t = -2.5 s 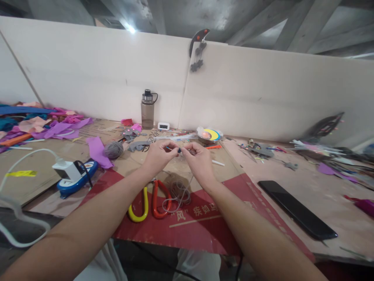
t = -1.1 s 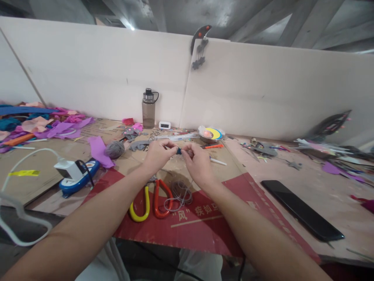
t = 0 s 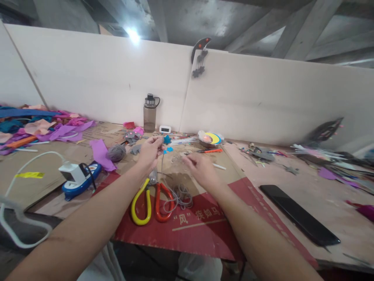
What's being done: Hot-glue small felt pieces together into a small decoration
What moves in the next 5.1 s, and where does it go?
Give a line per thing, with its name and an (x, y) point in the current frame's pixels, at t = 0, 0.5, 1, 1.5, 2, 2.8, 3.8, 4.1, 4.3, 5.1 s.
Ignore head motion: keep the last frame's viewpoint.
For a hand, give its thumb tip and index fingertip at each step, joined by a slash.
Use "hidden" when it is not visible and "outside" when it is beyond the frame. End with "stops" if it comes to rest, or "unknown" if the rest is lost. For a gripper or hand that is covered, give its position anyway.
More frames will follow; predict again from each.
blue hot glue gun: (201, 160) (197, 159) (204, 141) (189, 145) (187, 148) (187, 148) (187, 149) (191, 146) (194, 147) (189, 149)
right hand: (184, 158)/(185, 167) (199, 166)/(200, 167) (202, 152)/(201, 147) (187, 156)/(186, 149) (185, 158)/(185, 149) (185, 158)/(185, 149) (186, 158)/(184, 148) (187, 156)/(186, 150) (191, 153)/(189, 152) (186, 158)/(185, 150)

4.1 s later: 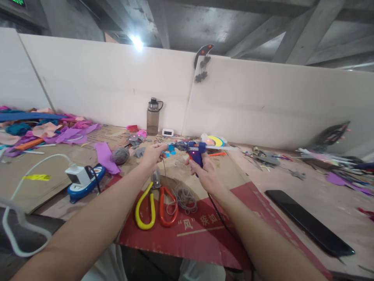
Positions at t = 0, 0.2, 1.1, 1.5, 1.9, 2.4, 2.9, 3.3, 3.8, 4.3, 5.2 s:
small blue felt star decoration: (171, 148) (171, 146) (173, 150) (170, 146) (170, 145) (178, 153) (185, 153) (185, 154) (187, 156) (190, 158) (164, 148)
blue hot glue gun: (196, 150) (199, 150) (193, 152) (196, 150) (199, 159) (210, 165) hidden hidden hidden hidden hidden
loose coil of grey string: (185, 199) (185, 200) (185, 199) (185, 200) (185, 199) (186, 200) (187, 201) (186, 200) (187, 201) (187, 201) (190, 192)
left hand: (170, 145)/(167, 147) (169, 146)/(167, 146) (172, 147)/(170, 149) (168, 144)/(165, 146) (167, 144)/(165, 145) (179, 152)/(181, 152) (182, 153)/(182, 154) (183, 153)/(183, 154) (185, 155)/(184, 155) (190, 156)/(188, 155) (165, 144)/(163, 148)
right hand: (192, 160)/(190, 153) (195, 157)/(193, 156) (190, 162)/(189, 154) (193, 159)/(192, 153) (198, 163)/(200, 167) (187, 157)/(192, 154) (188, 155)/(188, 156) (187, 155)/(188, 158) (188, 155)/(190, 153) (191, 155)/(192, 157) (187, 160)/(185, 163)

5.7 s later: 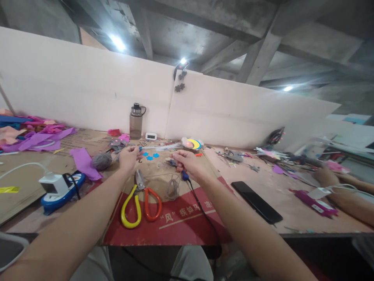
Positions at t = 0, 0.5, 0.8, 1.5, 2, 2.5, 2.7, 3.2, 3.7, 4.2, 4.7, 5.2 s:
small blue felt star decoration: (140, 148) (133, 144) (150, 147) (151, 150) (155, 153) (158, 155) stops
blue hot glue gun: (180, 168) (176, 164) (180, 165) (188, 151) (179, 156) stops
left hand: (140, 148)/(139, 148) (132, 142)/(132, 143) (149, 146)/(148, 147) (150, 148)/(150, 149) (154, 150)/(153, 153) (157, 151)/(155, 154) stops
right hand: (173, 154)/(173, 157) (175, 165)/(175, 171) (181, 169)/(183, 171) (185, 159)/(185, 155) (177, 166)/(175, 164) (177, 168)/(174, 163) (176, 168)/(173, 161) (175, 168)/(174, 157) stops

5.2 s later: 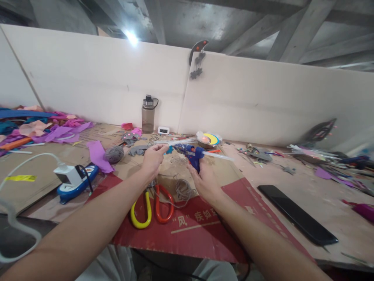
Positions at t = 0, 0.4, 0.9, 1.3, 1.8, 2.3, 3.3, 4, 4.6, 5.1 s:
small blue felt star decoration: (171, 149) (171, 149) (171, 149) (171, 149) (170, 148) (171, 148) (172, 150) (176, 154) stops
blue hot glue gun: (193, 154) (194, 153) (194, 154) (195, 153) (195, 153) (197, 155) (206, 163) stops
left hand: (170, 145)/(168, 148) (170, 145)/(168, 148) (170, 145)/(167, 149) (170, 145)/(167, 149) (170, 144)/(167, 148) (170, 145)/(170, 147) (172, 145)/(170, 148) (177, 151)/(173, 151) (178, 151)/(175, 152) (179, 150)/(178, 152)
right hand: (189, 164)/(189, 154) (190, 163)/(191, 152) (190, 163)/(190, 153) (191, 163)/(191, 153) (191, 163)/(190, 154) (195, 161)/(194, 162) (177, 152)/(179, 152) (180, 150)/(180, 151) (181, 151)/(181, 155) (183, 150)/(183, 153)

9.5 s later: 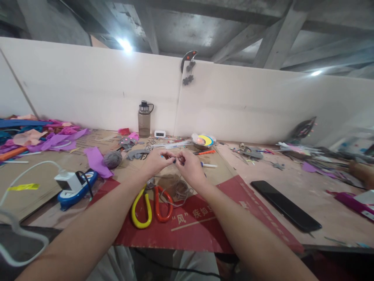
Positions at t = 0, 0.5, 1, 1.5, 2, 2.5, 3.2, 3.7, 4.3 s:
small blue felt star decoration: (176, 159) (173, 157) (175, 158) (169, 154) (156, 143) (159, 143) (165, 147) (162, 148) (166, 151)
blue hot glue gun: (201, 164) (201, 164) (201, 164) (201, 164) (201, 164) (199, 159) (196, 151) (188, 130) (184, 149)
left hand: (174, 159)/(175, 159) (172, 156)/(172, 157) (177, 158)/(177, 156) (170, 151)/(168, 152) (154, 142)/(153, 143) (157, 143)/(156, 143) (162, 147)/(161, 148) (161, 146)/(159, 148) (164, 149)/(163, 151)

